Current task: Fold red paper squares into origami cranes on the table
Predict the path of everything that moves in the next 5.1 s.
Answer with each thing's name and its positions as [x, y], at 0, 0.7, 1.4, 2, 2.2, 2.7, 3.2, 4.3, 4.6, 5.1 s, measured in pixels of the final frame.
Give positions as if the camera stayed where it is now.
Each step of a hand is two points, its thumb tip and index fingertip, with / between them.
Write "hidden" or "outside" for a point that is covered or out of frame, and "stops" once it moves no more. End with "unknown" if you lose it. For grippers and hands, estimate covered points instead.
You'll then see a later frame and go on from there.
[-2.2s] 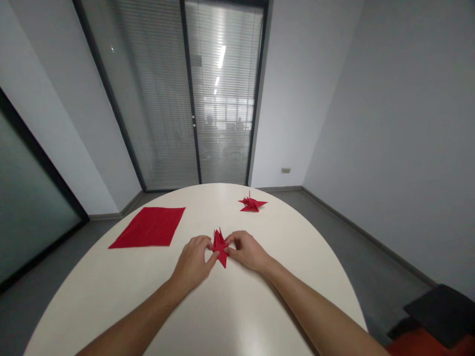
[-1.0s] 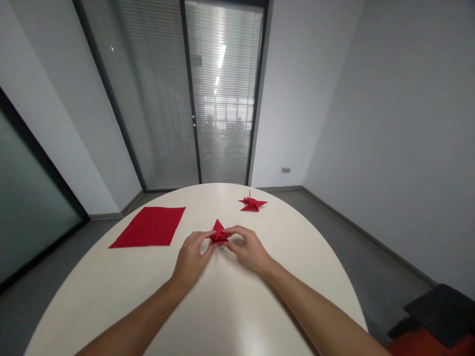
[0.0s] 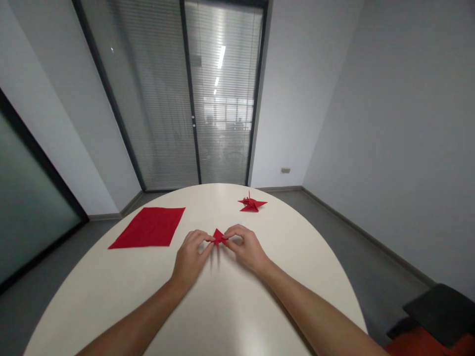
right hand: [225, 240]/[223, 240] [222, 239]/[223, 242] [223, 239]/[224, 240] [224, 237]/[224, 239] [224, 238]/[224, 238] [223, 249]/[222, 230] [224, 239]/[224, 228] [222, 244]/[224, 236] [222, 245]/[225, 240] [224, 245]/[226, 234]

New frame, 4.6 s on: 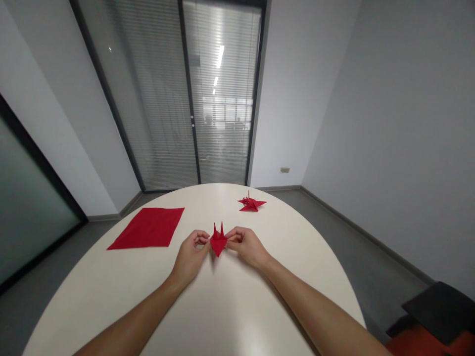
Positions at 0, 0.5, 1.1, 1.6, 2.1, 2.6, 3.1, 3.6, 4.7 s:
right hand: [222, 245]/[225, 240] [223, 245]/[226, 234] [227, 244]/[224, 233] [232, 233]/[227, 225] [230, 233]/[229, 233] [228, 235]/[226, 232] [229, 234]/[227, 237] [229, 232]/[228, 232] [228, 236]/[228, 233]

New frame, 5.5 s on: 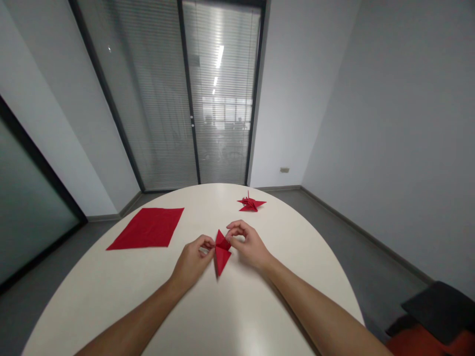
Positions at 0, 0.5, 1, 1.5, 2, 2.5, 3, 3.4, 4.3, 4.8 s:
red origami crane: [222, 250] [220, 246] [218, 239] [220, 240] [229, 231] [256, 211] stops
red paper square: [148, 227] [148, 227] [148, 227] [148, 227] [148, 227] [148, 227] [148, 227] [148, 227] [148, 227] [200, 235]
left hand: [215, 248]/[215, 247] [214, 244]/[213, 242] [214, 244]/[208, 236] [214, 243]/[209, 237] [210, 241]/[205, 237] [208, 245]/[206, 240] [207, 246]/[205, 240] [211, 245]/[210, 239] [190, 237]/[180, 226] [223, 262]/[228, 264]
right hand: [226, 237]/[228, 230] [229, 232]/[229, 226] [221, 251]/[221, 232] [223, 245]/[222, 233] [233, 233]/[238, 228] [258, 215]/[265, 214] [258, 215]/[262, 211] [256, 214]/[262, 209] [257, 216]/[261, 205] [215, 238]/[211, 228]

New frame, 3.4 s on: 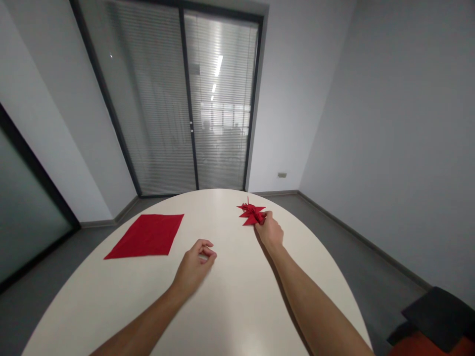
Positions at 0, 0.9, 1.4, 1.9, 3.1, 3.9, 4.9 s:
red paper square: [147, 235] [148, 235] [201, 243] [219, 265] [220, 266] [217, 258] [217, 259]
left hand: [215, 254]/[212, 248] [193, 246]/[182, 234] [227, 272]/[231, 273] [205, 257]/[208, 240] [213, 255]/[211, 239] [205, 253]/[206, 240] [213, 259]/[215, 241]
right hand: [257, 222]/[263, 217] [258, 224]/[262, 213] [218, 247]/[213, 236] [227, 244]/[230, 250] [222, 252]/[224, 235] [215, 267]/[220, 239] [217, 273]/[220, 241]

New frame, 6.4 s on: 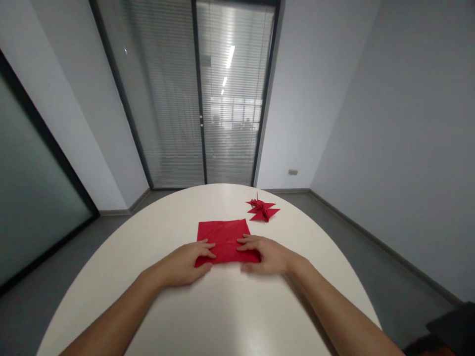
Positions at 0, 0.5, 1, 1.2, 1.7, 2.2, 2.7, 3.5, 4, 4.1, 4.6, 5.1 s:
left hand: [210, 265]/[218, 260] [210, 253]/[213, 258] [209, 250]/[213, 238] [206, 246]/[209, 226] [204, 245]/[203, 220] [203, 242]/[200, 219] [201, 240]/[198, 220] [223, 255]/[225, 240] [221, 256]/[219, 238] [217, 252]/[215, 237] [224, 261]/[228, 243] [223, 254]/[226, 247]
right hand: [244, 272]/[236, 249] [247, 245]/[249, 253] [249, 233]/[250, 244] [248, 232]/[252, 243] [246, 236]/[245, 234] [248, 236]/[248, 222] [246, 233]/[247, 222] [236, 244]/[231, 229] [235, 251]/[234, 234] [237, 249]/[237, 232] [236, 251]/[236, 233] [235, 257]/[234, 234]

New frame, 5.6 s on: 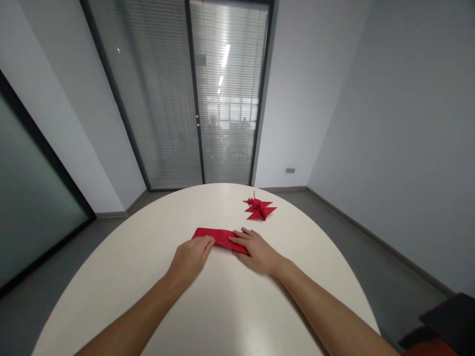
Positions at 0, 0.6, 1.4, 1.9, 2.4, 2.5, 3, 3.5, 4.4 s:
red paper square: [222, 239] [227, 230] [226, 237] [226, 240] [226, 243] [227, 245] [228, 254] stops
left hand: [211, 243]/[214, 244] [204, 236]/[208, 236] [217, 234]/[215, 234] [219, 236]/[215, 236] [216, 239]/[214, 240] [216, 241]/[215, 240] [213, 244]/[213, 244] stops
right hand: [236, 253]/[228, 238] [240, 230]/[241, 229] [237, 235]/[234, 223] [236, 236]/[234, 227] [236, 236]/[235, 230] [237, 235]/[234, 232] [239, 233]/[233, 232] [235, 237]/[234, 232] [234, 240]/[233, 228]

